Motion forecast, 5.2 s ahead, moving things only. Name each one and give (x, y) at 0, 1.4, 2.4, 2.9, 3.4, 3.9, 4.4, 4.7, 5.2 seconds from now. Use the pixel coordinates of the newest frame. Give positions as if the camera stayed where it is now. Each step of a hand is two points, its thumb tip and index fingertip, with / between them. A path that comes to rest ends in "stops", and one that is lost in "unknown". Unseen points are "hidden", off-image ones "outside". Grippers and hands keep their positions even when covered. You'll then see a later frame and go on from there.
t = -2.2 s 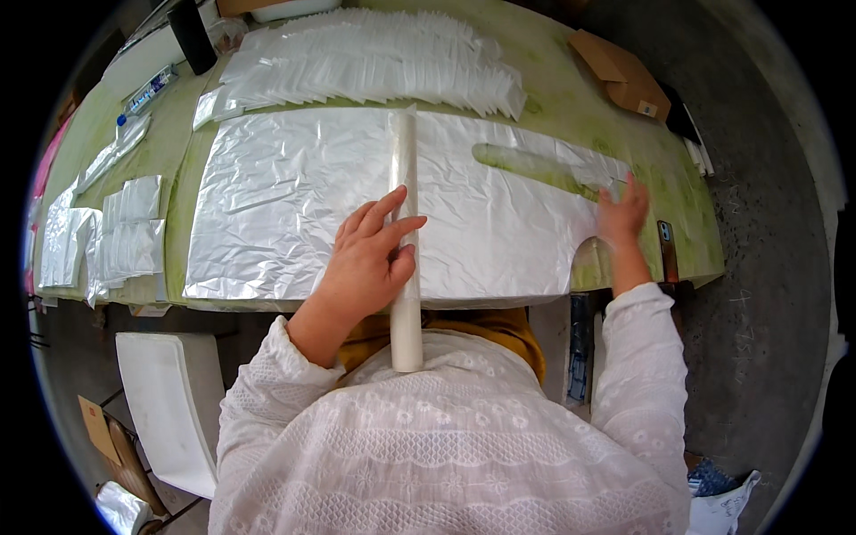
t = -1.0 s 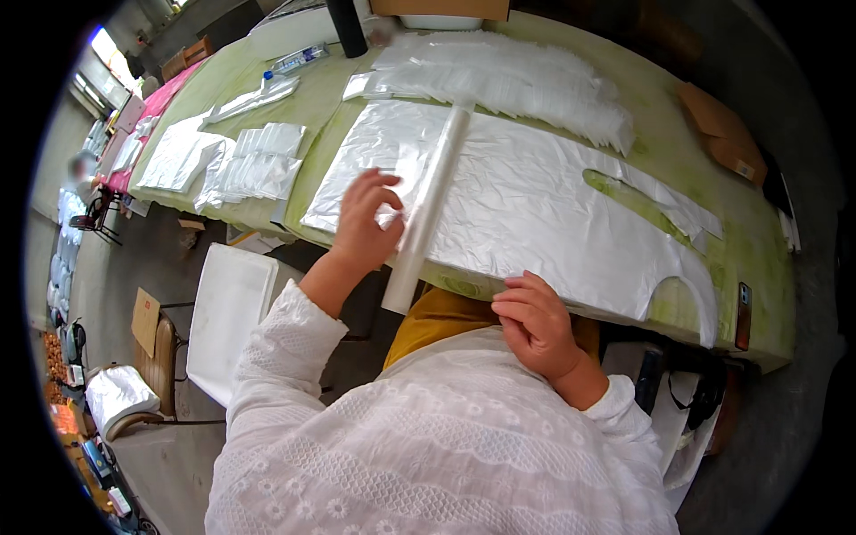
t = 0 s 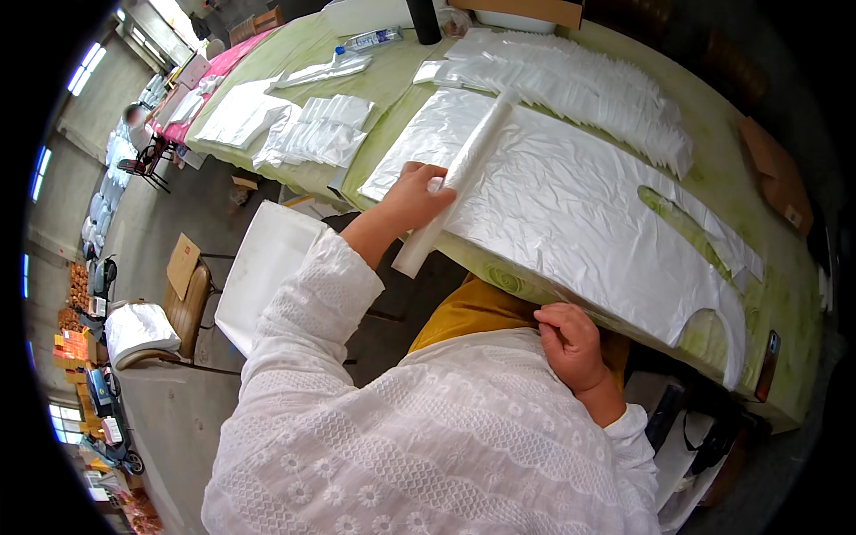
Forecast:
long cream rolling tube: (457, 181) (456, 169) (605, 278) (606, 207) (612, 212) stops
thin white plastic bag: (467, 163) (458, 139) (517, 206) (519, 228) (524, 243) (537, 226) (531, 229) (533, 238) (536, 262)
left hand: (450, 195)/(439, 169) (467, 166)/(435, 123) (527, 207)/(535, 201) (504, 280)/(509, 278) (490, 348)/(509, 337) (511, 254)/(515, 211) (543, 272)/(543, 204) (531, 285)/(544, 224) (507, 266)/(528, 241)
right hand: (544, 325)/(541, 317) (531, 317)/(536, 287) (631, 397)/(640, 354) (640, 278)/(651, 252) (538, 288)/(528, 257) (543, 248)/(543, 250) (545, 222)/(548, 216) (542, 258)/(545, 243) (566, 279)/(560, 264)

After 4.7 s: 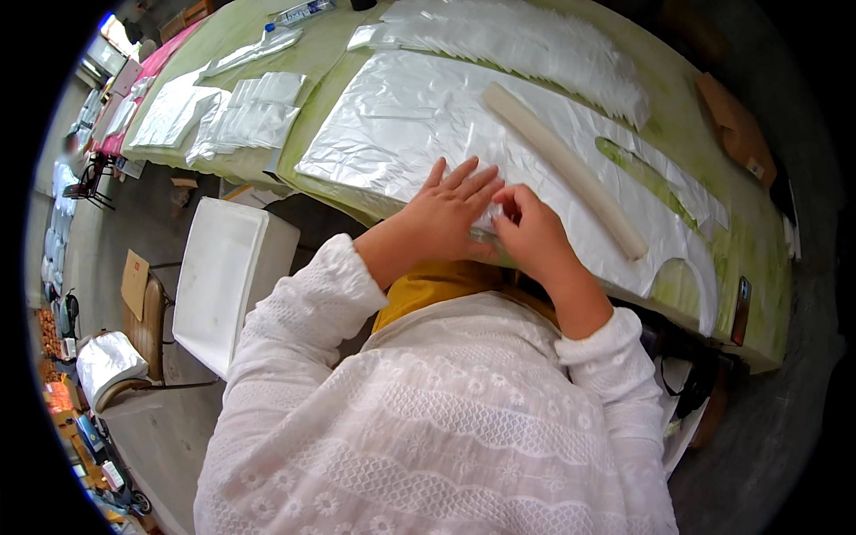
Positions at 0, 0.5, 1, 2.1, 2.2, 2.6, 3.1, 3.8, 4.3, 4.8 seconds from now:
long cream rolling tube: (571, 163) (571, 163) (571, 163) (571, 163) (571, 163) (571, 163) (571, 163) (571, 163) (571, 163) (579, 209)
thin white plastic bag: (487, 198) (493, 223) (501, 190) (490, 179) (488, 195) (476, 273) (480, 271) (295, 87) (290, 92) hidden
left hand: (490, 247)/(498, 182) (462, 230)/(482, 202) (479, 192)/(466, 195) (443, 232)/(431, 195) (422, 227)/(446, 233) (445, 223)/(501, 247) (469, 280)/(465, 245) (285, 88)/(295, 82) (300, 89)/(303, 78) (579, 232)/(597, 195)
right hand: (499, 218)/(501, 202) (527, 238)/(519, 222) (514, 199)/(524, 208) (500, 196)/(505, 165) (496, 213)/(499, 180) (491, 269)/(500, 235) (501, 257)/(506, 252) (519, 263)/(525, 256) (608, 241)/(616, 223) (568, 295)/(593, 267)

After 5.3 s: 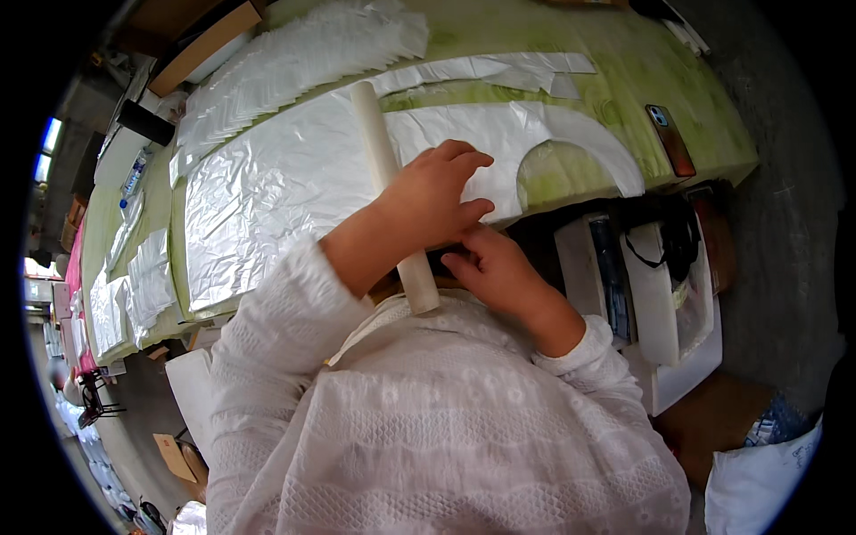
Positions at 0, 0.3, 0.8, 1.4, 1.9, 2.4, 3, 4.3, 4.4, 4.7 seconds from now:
long cream rolling tube: (393, 194) (393, 194) (393, 194) (393, 194) (385, 194) (351, 206) (325, 214) (288, 227) (284, 231) (227, 247)
thin white plastic bag: (361, 181) (384, 183) (390, 169) (373, 180) (372, 171) (377, 174) (363, 181) (309, 184) (304, 185) (259, 202)
left hand: (478, 205)/(485, 164) (470, 169)/(463, 166) (470, 124)/(462, 116) (254, 206)/(244, 193) (368, 195)/(360, 143) (365, 192)/(358, 181) (324, 231)/(322, 191) (298, 243)/(296, 222) (288, 248)/(283, 229) (244, 268)/(231, 235)
right hand: (452, 261)/(443, 234) (506, 249)/(501, 228) (486, 155)/(478, 109) (592, 135)/(608, 115) (409, 253)/(395, 242) (389, 228)/(377, 211) (466, 83)/(496, 55) (337, 270)/(317, 274) (348, 274)/(326, 277) (371, 288)/(349, 291)

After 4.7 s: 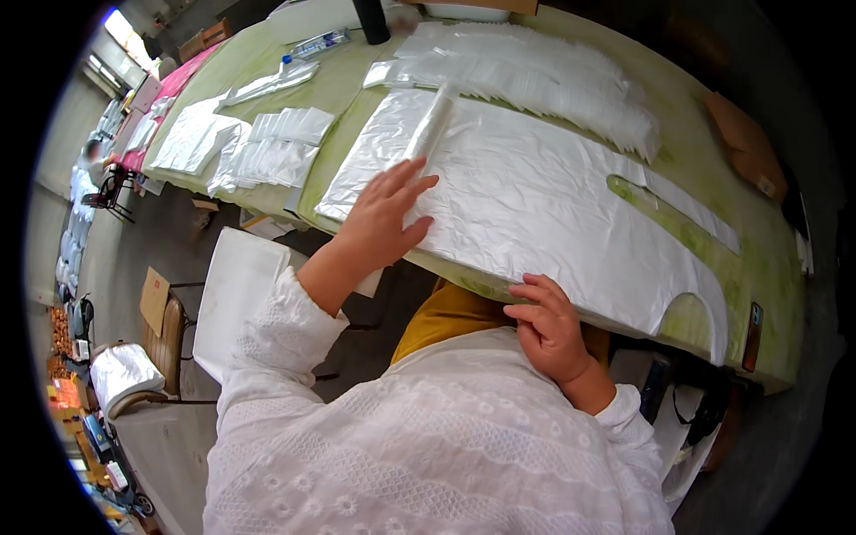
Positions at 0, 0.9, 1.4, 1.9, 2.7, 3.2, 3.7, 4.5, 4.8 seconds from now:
long cream rolling tube: (405, 185) (407, 174) (507, 216) (584, 321) (589, 198) (595, 208) stops
thin white plastic bag: (413, 158) (407, 145) (502, 180) (476, 173) (495, 234) (497, 250) (505, 208) (514, 274) (515, 273)
left hand: (409, 216)/(422, 179) (417, 162)/(395, 131) (520, 212)/(488, 160) (486, 182)/(492, 164) (482, 306)/(489, 302) (454, 303)/(482, 269) (486, 243)/(477, 198) (482, 296)/(522, 265) (485, 280)/(512, 264)
right hand: (525, 318)/(513, 311) (506, 323)/(508, 283) (507, 309)/(521, 271) (622, 425)/(621, 382) (610, 269)/(625, 233) (513, 285)/(501, 265) (517, 214)/(520, 224) (534, 304)/(538, 283) (546, 289)/(537, 271)

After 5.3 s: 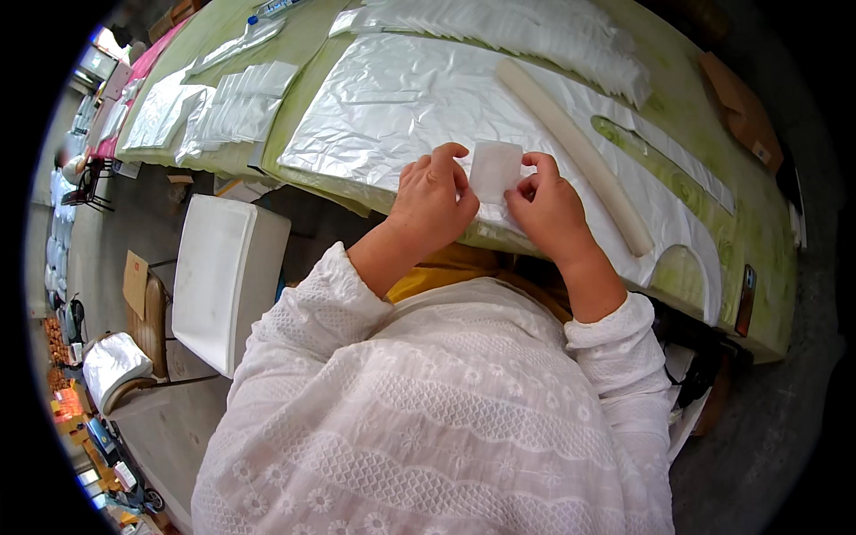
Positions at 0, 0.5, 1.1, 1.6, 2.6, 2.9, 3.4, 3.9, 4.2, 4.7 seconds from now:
long cream rolling tube: (580, 151) (580, 151) (580, 151) (580, 151) (580, 151) (580, 151) (589, 171) (559, 189) stops
thin white plastic bag: (495, 174) (492, 181) (482, 262) (427, 187) (276, 88) (271, 93) hidden hidden hidden hidden
thin white plastic bag: (502, 128) (502, 128) (502, 128) (502, 128) (502, 128) (502, 128) (502, 128) (502, 128) (547, 180) (554, 183)
left hand: (467, 189)/(465, 156) (482, 216)/(486, 176) (472, 238)/(476, 227) (397, 186)/(401, 177) (283, 91)/(289, 77) (276, 93)/(280, 78) (460, 140)/(482, 113) (612, 241)/(626, 213) (621, 255)/(622, 238) (623, 245)/(623, 232)
right hand: (512, 194)/(523, 164) (511, 196)/(512, 151) (495, 238)/(501, 212) (511, 219)/(519, 202) (522, 246)/(523, 240) (535, 249)/(536, 241) (593, 262)/(614, 232) (581, 277)/(593, 253) (580, 294)/(583, 275) (603, 294)/(609, 278)

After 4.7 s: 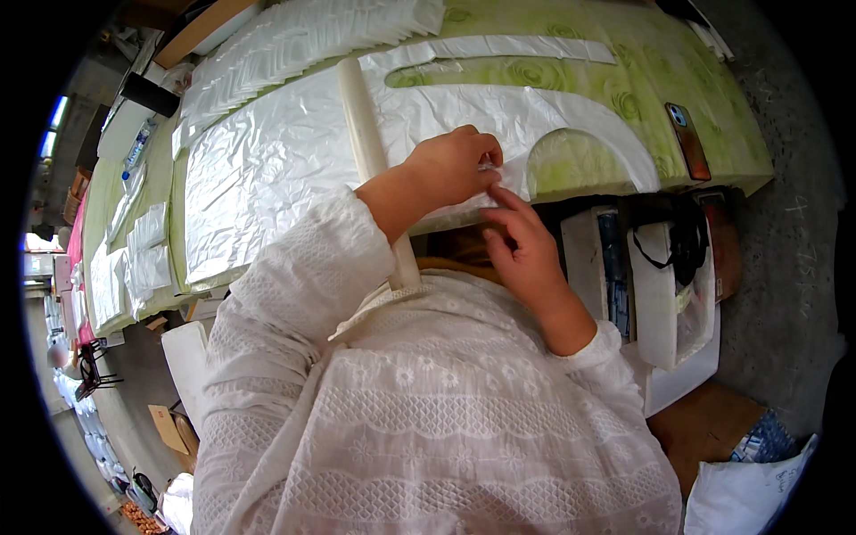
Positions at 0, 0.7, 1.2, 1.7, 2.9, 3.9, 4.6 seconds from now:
long cream rolling tube: (376, 174) (376, 174) (376, 174) (376, 174) (376, 174) (354, 175) (315, 187)
thin white plastic bag: (381, 163) (385, 159) (393, 151) (399, 147) (378, 150) (368, 148) (360, 154)
left hand: (492, 172)/(488, 159) (486, 157)/(481, 156) (483, 147)/(481, 151) (408, 95)/(405, 92) (294, 205)/(299, 192) (356, 155)/(354, 113) (319, 202)/(327, 173)
right hand: (492, 233)/(487, 215) (485, 239)/(482, 219) (542, 107)/(560, 75) (509, 134)/(528, 91) (483, 219)/(470, 205) (367, 251)/(354, 242) (358, 119)/(368, 87)

